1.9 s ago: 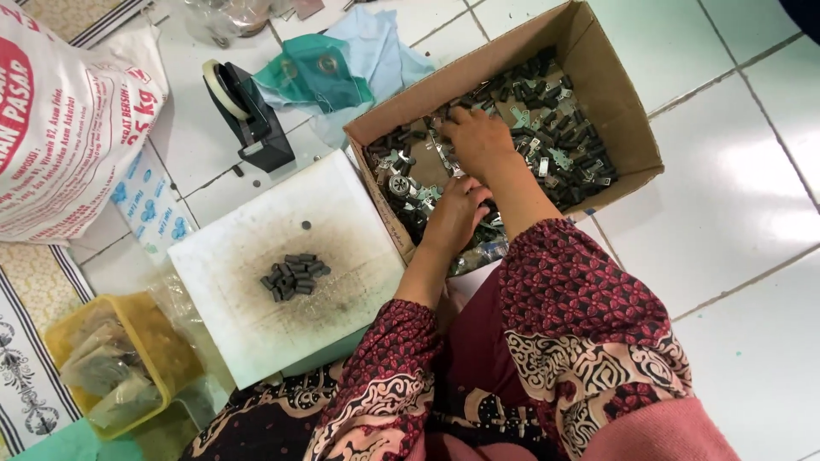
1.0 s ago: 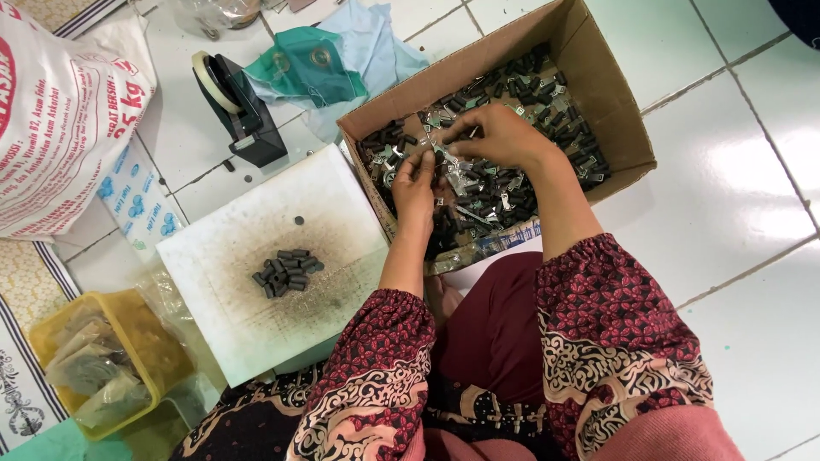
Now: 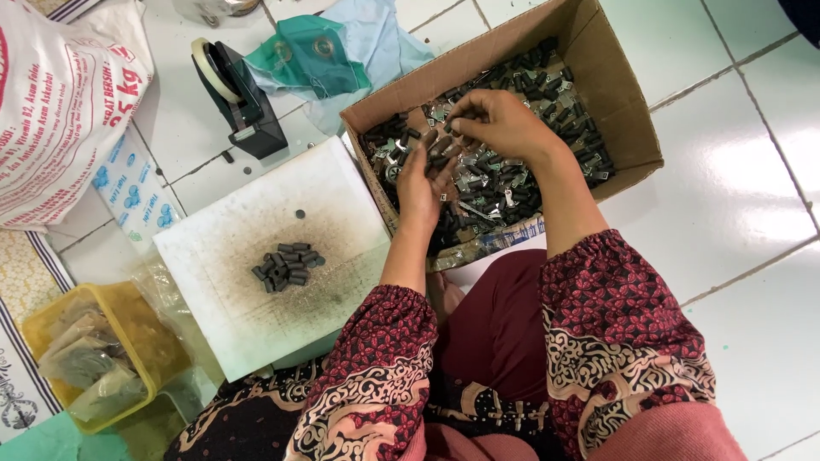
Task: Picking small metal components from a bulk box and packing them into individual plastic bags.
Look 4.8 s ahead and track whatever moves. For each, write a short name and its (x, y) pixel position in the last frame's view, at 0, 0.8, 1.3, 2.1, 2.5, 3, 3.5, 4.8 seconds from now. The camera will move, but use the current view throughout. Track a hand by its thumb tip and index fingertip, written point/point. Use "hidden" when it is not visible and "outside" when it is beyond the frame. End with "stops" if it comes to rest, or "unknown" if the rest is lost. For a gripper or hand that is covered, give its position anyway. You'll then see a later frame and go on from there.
handful of small black cylinders and metal clips: (439, 152) (440, 149) (441, 151) (447, 160) (450, 165) (450, 173) (444, 148) (448, 151)
left hand: (418, 145)/(433, 134) (428, 149)/(424, 122) (428, 149)/(421, 118) (443, 143)/(446, 143) (441, 146)/(446, 146) (441, 152)/(454, 154) (430, 145)/(438, 127) (417, 141)/(443, 123)
right hand: (456, 124)/(451, 118) (447, 151)/(447, 141) (455, 150)/(450, 141) (456, 134)/(453, 131) (450, 139)/(453, 135) (473, 102)/(470, 95) (463, 117)/(457, 120) (467, 138)/(450, 128)

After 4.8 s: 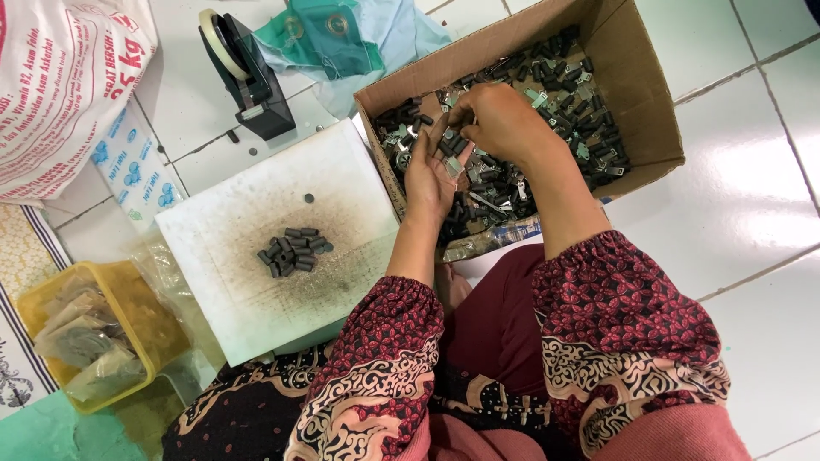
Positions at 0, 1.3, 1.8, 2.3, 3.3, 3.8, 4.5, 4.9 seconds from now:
handful of small black cylinders and metal clips: (452, 145) (449, 144) (447, 138) (450, 139) (450, 136) (449, 140) (448, 130) (442, 130)
right hand: (473, 133)/(456, 121) (452, 127)/(445, 121) (449, 141)/(442, 124) (455, 128)/(448, 114) (461, 129)/(448, 110) (460, 130)/(446, 111) (453, 160)/(442, 125) (461, 150)/(444, 113)

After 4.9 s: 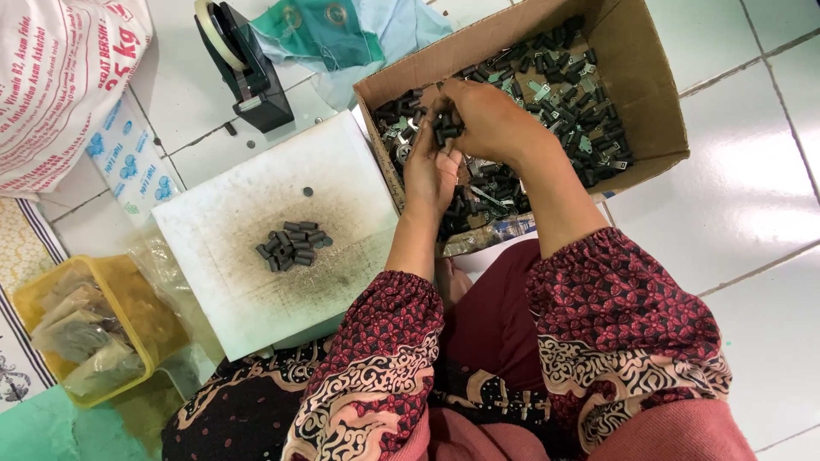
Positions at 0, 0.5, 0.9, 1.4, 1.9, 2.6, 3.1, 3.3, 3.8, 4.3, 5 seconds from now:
handful of small black cylinders and metal clips: (446, 124) (449, 122) (451, 123) (468, 110) (376, 176) (307, 244) hidden hidden hidden hidden hidden
left hand: (425, 125)/(437, 106) (434, 125)/(448, 104) (429, 126)/(446, 105) (456, 134)/(459, 112) (300, 230)/(300, 199) (249, 233)/(253, 204) (260, 244)/(260, 215) (236, 255)/(241, 216) (249, 244)/(227, 214) (235, 247)/(231, 217) (231, 243)/(217, 224)
right hand: (465, 145)/(449, 108) (470, 130)/(455, 101) (465, 129)/(458, 106) (473, 124)/(461, 98) (372, 196)/(359, 180) (317, 254)/(302, 243) (304, 255)/(293, 246) (313, 211)/(284, 199) (285, 246)/(256, 248) (298, 231)/(270, 229) (307, 220)/(280, 218)

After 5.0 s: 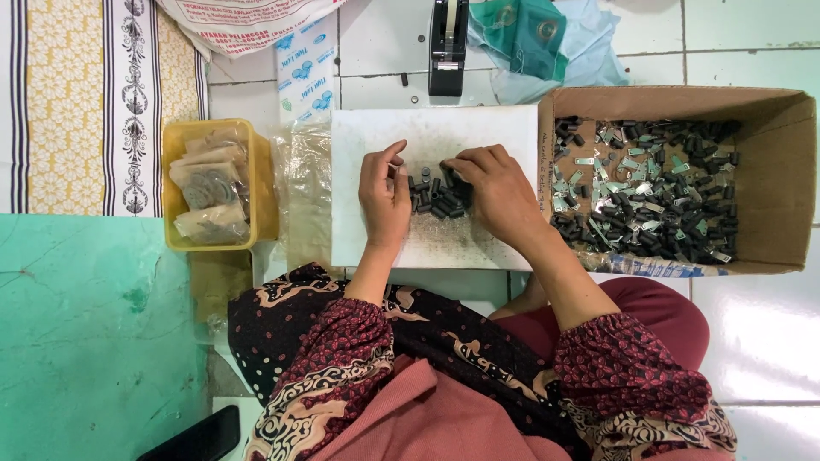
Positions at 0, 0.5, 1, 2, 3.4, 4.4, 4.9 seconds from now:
left hand: (399, 164)/(406, 143) (406, 167)/(416, 144) (420, 172)/(430, 150) (405, 165)/(422, 144) (412, 166)/(424, 145) (409, 167)/(423, 148) (407, 172)/(416, 152)
right hand: (474, 174)/(449, 163) (480, 173)/(454, 162) (473, 177)/(450, 170) (430, 243)/(422, 205) (482, 192)/(481, 187) (490, 183)/(486, 174) (493, 190)/(490, 173)

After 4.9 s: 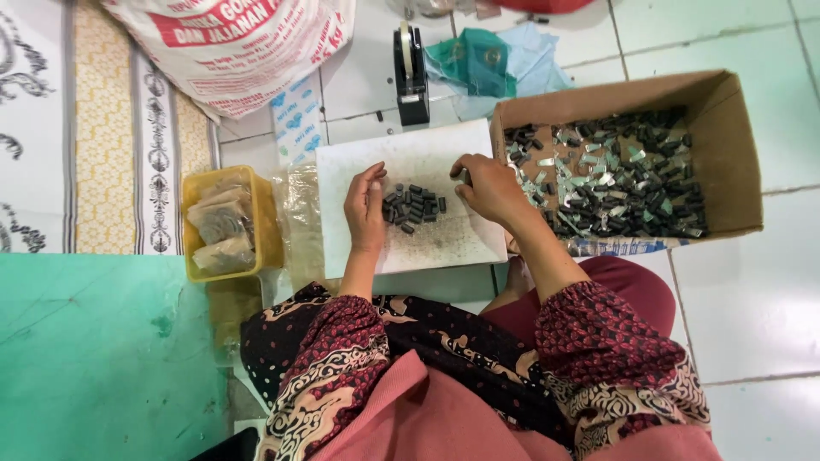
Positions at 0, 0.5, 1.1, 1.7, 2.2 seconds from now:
pile of small black cylinders: (413, 207) (413, 207) (413, 207) (421, 195) (424, 195)
left hand: (377, 180)/(385, 163) (325, 222)/(309, 203) (321, 255)/(305, 241) (312, 246)/(309, 240) (291, 245)/(289, 245)
right hand: (461, 190)/(457, 176) (466, 184)/(462, 168) (404, 147)/(387, 136) (440, 169)/(416, 160) (454, 174)/(433, 160)

